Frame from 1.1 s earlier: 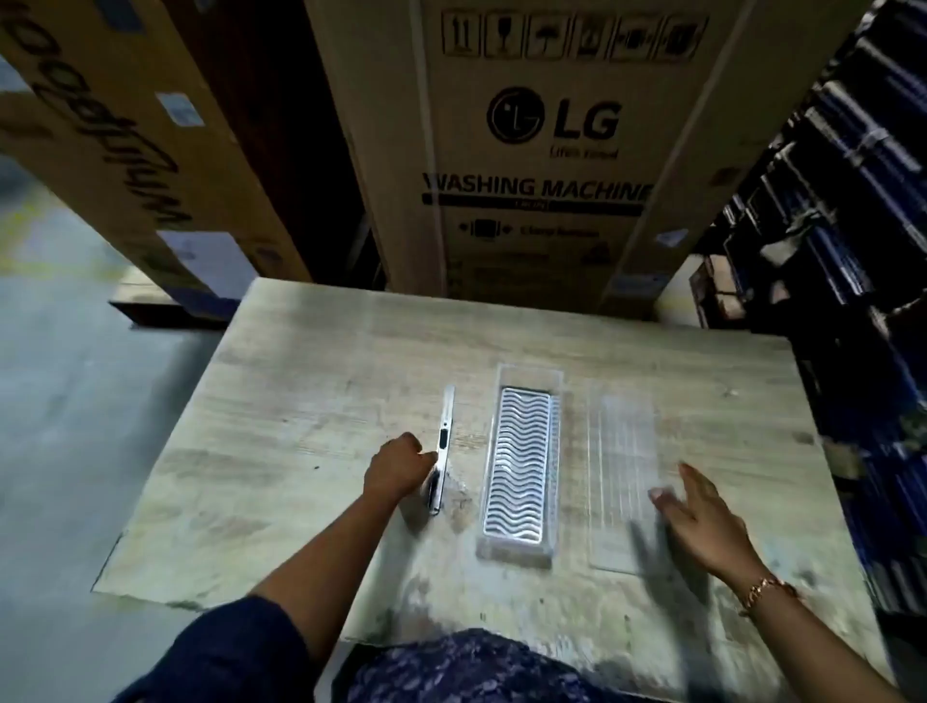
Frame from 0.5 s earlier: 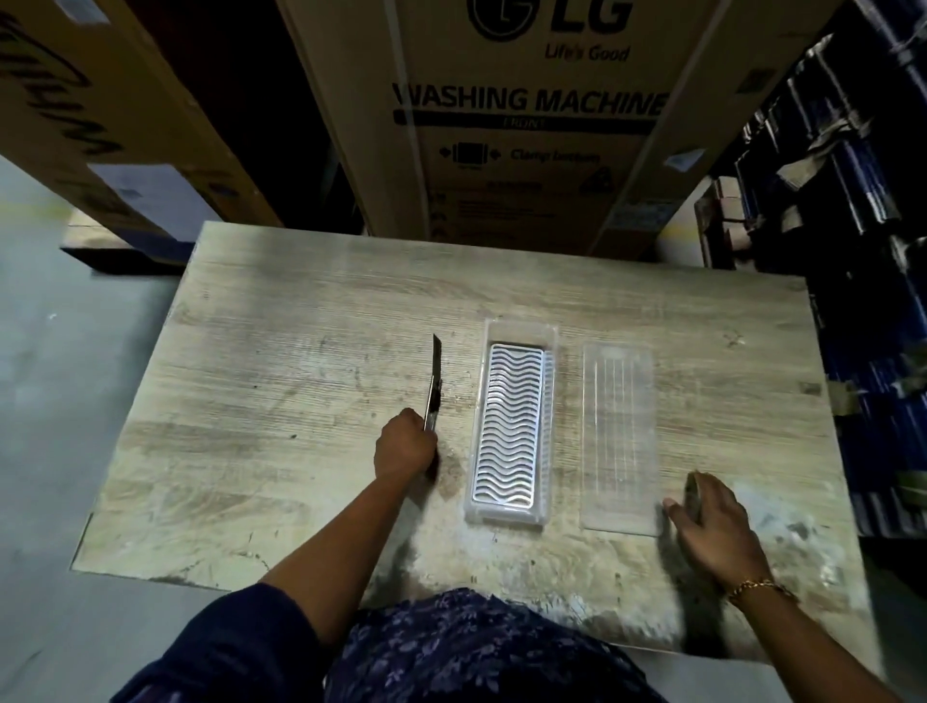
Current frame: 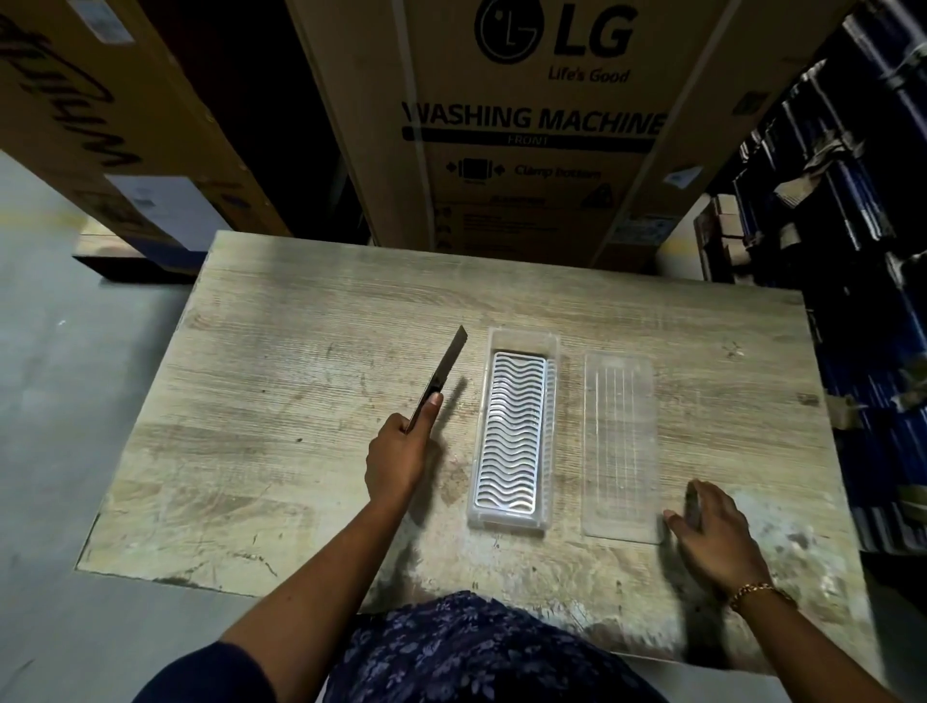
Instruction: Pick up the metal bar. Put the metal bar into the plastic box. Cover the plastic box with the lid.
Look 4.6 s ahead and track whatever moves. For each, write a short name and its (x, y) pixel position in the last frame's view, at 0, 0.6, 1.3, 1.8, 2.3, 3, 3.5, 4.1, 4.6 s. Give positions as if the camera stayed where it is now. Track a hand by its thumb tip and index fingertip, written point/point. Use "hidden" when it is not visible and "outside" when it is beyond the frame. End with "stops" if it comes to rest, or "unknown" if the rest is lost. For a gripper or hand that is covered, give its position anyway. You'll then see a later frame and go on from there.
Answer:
slim metal bar (utility knife): (436, 386) (417, 405) (419, 401) (419, 391) (486, 425) (519, 437) stops
clear plastic lid: (621, 445) (621, 445) (621, 445) (621, 445) (621, 445) (618, 446) (570, 413) (518, 426) (517, 427)
left hand: (431, 395)/(416, 445) (412, 420)/(419, 428) (414, 411)/(424, 410) (413, 402)/(428, 383) (479, 442)/(487, 418) (497, 453)/(492, 432) (516, 414)/(510, 400) (507, 439)/(478, 375) (489, 495)/(488, 387)
right hand: (668, 513)/(694, 485) (667, 515)/(693, 486) (667, 518)/(688, 488) (664, 518)/(687, 491) (664, 520)/(687, 493) (585, 483)/(664, 456) (601, 435)/(603, 424) (526, 457)/(566, 392) (535, 505)/(550, 401)

